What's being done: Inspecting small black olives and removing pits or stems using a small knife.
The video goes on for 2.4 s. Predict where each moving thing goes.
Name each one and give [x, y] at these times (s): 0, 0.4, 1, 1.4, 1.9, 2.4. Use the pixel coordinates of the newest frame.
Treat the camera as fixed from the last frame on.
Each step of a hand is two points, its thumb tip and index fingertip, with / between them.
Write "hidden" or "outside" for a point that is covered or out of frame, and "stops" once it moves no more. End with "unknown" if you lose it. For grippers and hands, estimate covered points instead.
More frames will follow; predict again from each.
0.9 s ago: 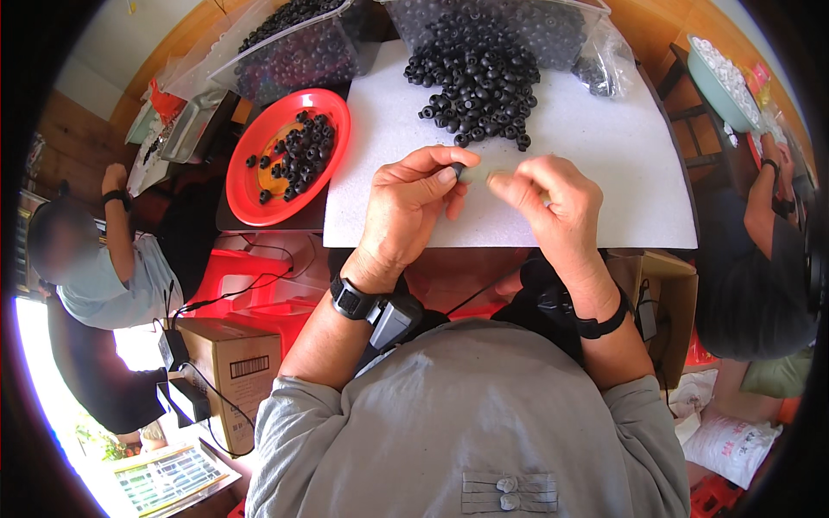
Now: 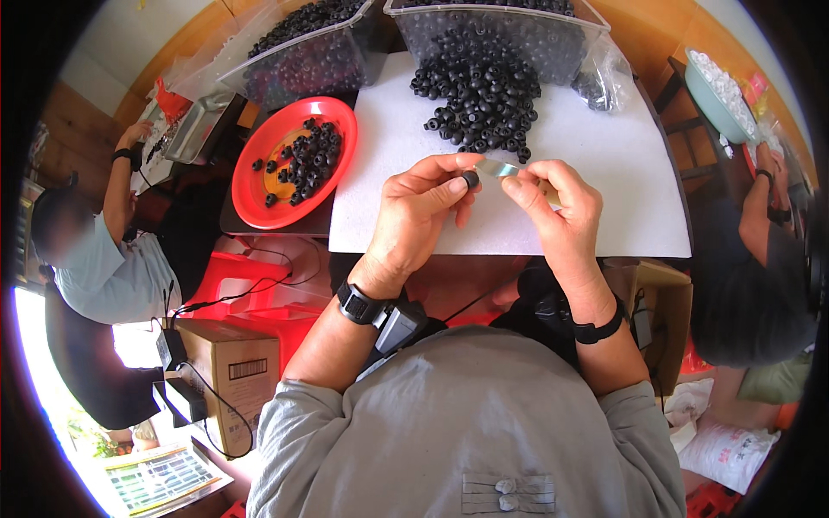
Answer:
small knife: [516, 174] [479, 154] [547, 152] [527, 159] [524, 169] [517, 191]
small black olive: [470, 180] [469, 187] [358, 149] hidden hidden hidden
left hand: [463, 181]/[475, 166] [457, 184]/[468, 171] [354, 161]/[360, 139] [429, 158]/[430, 144] [430, 166]/[444, 157] [436, 161]/[433, 155]
right hand: [507, 179]/[527, 184] [469, 166]/[491, 176] [537, 166]/[555, 167] [529, 169]/[547, 172] [525, 177]/[544, 177] [539, 201]/[527, 185]

